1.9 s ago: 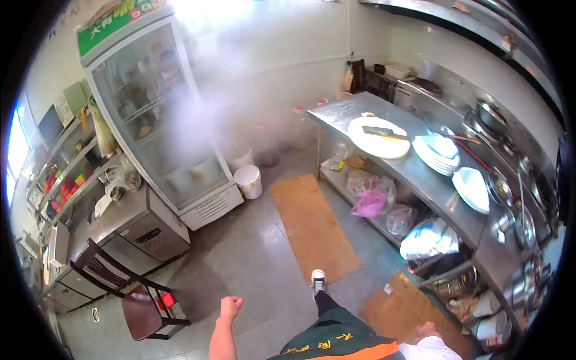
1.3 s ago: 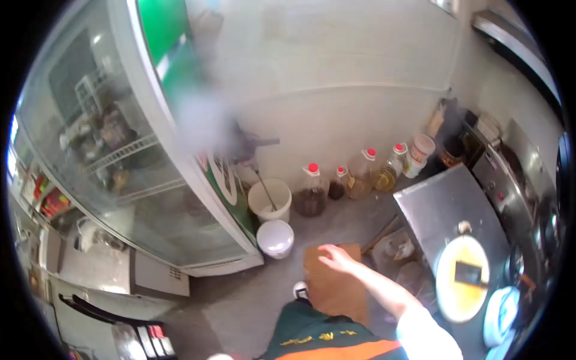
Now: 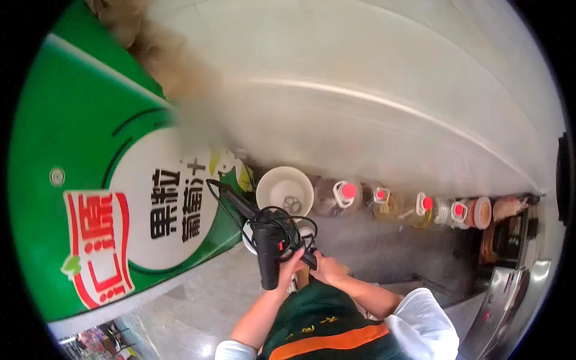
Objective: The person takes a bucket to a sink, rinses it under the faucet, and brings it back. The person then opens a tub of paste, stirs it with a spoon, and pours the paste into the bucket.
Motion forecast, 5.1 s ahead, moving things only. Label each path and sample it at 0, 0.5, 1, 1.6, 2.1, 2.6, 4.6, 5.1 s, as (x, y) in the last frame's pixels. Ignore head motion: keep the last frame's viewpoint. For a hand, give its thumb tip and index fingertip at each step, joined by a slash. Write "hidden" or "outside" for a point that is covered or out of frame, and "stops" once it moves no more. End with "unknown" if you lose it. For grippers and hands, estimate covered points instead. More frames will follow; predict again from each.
electric paddle mixer: (273, 232) (265, 301) (280, 316) (272, 337) outside outside hidden outside
large white bucket: (284, 193) (284, 193) (284, 193) (284, 193) (284, 193) (284, 193) hidden (307, 308)
left hand: (302, 252)/(296, 246) (248, 305)/(253, 299) (268, 327)/(268, 315) (264, 334)/(261, 328) outside outside unknown
right hand: (312, 269)/(316, 255) (304, 312)/(301, 303) (308, 310)/(305, 307) (300, 343)/(301, 340) outside outside unknown

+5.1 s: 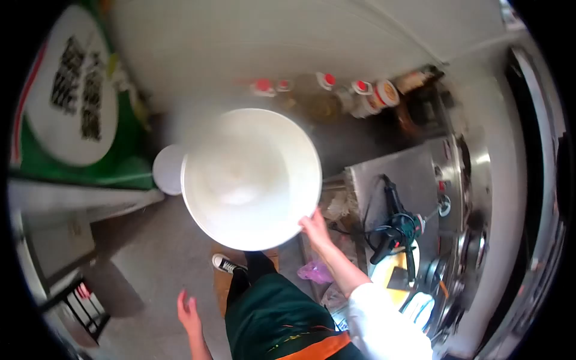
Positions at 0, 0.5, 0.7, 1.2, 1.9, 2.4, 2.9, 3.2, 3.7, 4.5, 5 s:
large white bucket: (251, 179) (131, 356) outside hidden hidden hidden hidden hidden hidden hidden hidden
left hand: (191, 301)/(182, 293) outside/(189, 352) outside outside outside unknown
right hand: (302, 218)/(304, 203) (256, 324)/(259, 274) (207, 359)/(207, 309) outside unknown

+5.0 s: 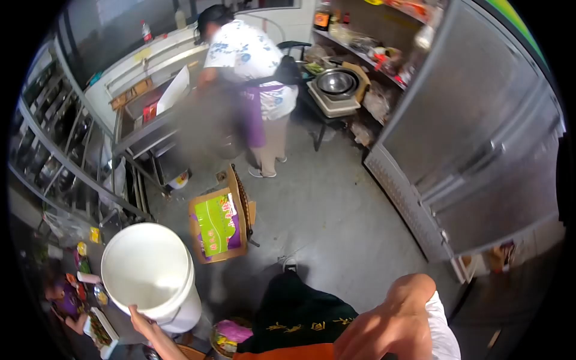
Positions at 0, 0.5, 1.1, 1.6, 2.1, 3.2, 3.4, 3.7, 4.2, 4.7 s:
large white bucket: (150, 274) (153, 169) (142, 103) (127, 81) (135, 77) (135, 79) (136, 76) (136, 76) (135, 78) (121, 76)
white faucet handle: hidden hidden hidden (136, 46) (139, 57) (141, 62) stops
left hand: (129, 303)/(135, 313) (131, 198)/(134, 205) (116, 112)/(117, 118) (116, 73)/(111, 83) (121, 73)/(121, 81) (119, 76)/(120, 82) (120, 75)/(120, 81) (121, 80)/(121, 85) (121, 77)/(122, 82) (99, 78)/(101, 83)
right hand: outside (314, 25)/(300, 21) (239, 38)/(222, 40) (147, 51)/(148, 48) (139, 61)/(141, 60) (144, 60)/(145, 59) (144, 59)/(144, 58) (143, 58)/(143, 58) (152, 73)/(155, 77) (145, 72)/(144, 76)

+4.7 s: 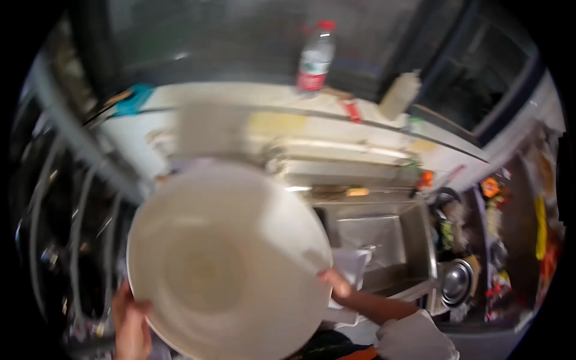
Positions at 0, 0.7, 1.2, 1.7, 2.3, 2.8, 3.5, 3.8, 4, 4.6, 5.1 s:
large white bucket: (229, 263) (201, 313) (224, 298) (202, 294) (202, 294) outside outside hidden hidden outside hidden
left hand: (145, 306)/(146, 279) (131, 354)/(133, 330) (190, 299)/(175, 304) (256, 234)/(225, 239) (283, 238)/(255, 242) (273, 354)/outside unknown
right hand: (310, 275)/(300, 274) (293, 310)/(284, 289) (278, 307)/(259, 309) (252, 307)/(237, 311) (254, 312)/(246, 318) (279, 353)/outside outside outside unknown

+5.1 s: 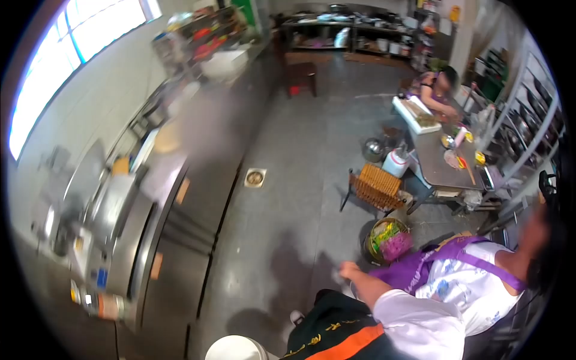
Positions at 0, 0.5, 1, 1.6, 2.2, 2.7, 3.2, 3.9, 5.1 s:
large white bucket: (239, 350) (229, 184) (294, 86) (325, 49) (306, 45) (294, 55) stops
left hand: (223, 331)/(225, 334) (226, 179)/(223, 187) (280, 81)/(281, 86) (317, 46)/(318, 50) (306, 41)/(307, 43) (297, 48)/(297, 50) (296, 49)/(296, 51) (295, 51)/(294, 52) (284, 55)/(283, 56)
right hand: (341, 273)/(341, 268) (339, 72)/(326, 72) outside (336, 19)/(332, 19) (369, 57)/(370, 60) (331, 29)/(331, 29) (315, 35)/(316, 35) (277, 52)/(276, 51) (278, 44)/(277, 44)

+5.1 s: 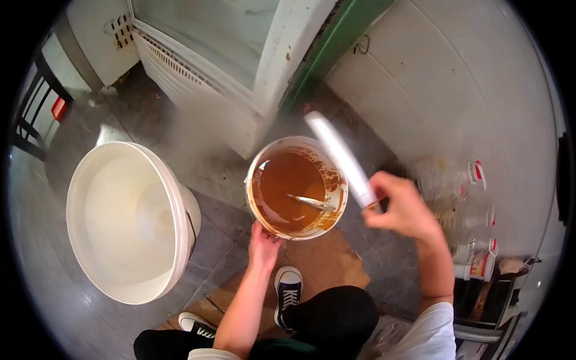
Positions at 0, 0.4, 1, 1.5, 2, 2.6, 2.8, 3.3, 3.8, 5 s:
small white tub of brown paste: (296, 189) (285, 204) (286, 206) (279, 209) (280, 205) (285, 204) (283, 204) (277, 232) (263, 253) (261, 252)
round white tub lid: (340, 159) (376, 212) (336, 243) (336, 243) (336, 243) (336, 243) (336, 243) (336, 243) (336, 243) hidden
metal spoon: (311, 202) (311, 202) (306, 225) (256, 234) (213, 204) (241, 200) (241, 204) (141, 274) (133, 359) (192, 345)
left hand: (256, 221)/(265, 217) (234, 237)/(246, 234) (230, 240)/(245, 239) (230, 243)/(216, 229) (253, 205)/(220, 187) (232, 200)/(224, 186) (230, 202)/(224, 183) (220, 266)/(218, 261) (230, 305)/(222, 304) (239, 293)/(239, 290)
right hand: (369, 213)/(373, 197) (407, 233)/(403, 228) (309, 222)/(310, 211) (289, 213)/(294, 211) (235, 215)/(244, 211) (342, 215)/(324, 220) (327, 223)/(322, 214) (351, 237)/(345, 221) (341, 270)/(338, 257) (309, 267)/(320, 267)

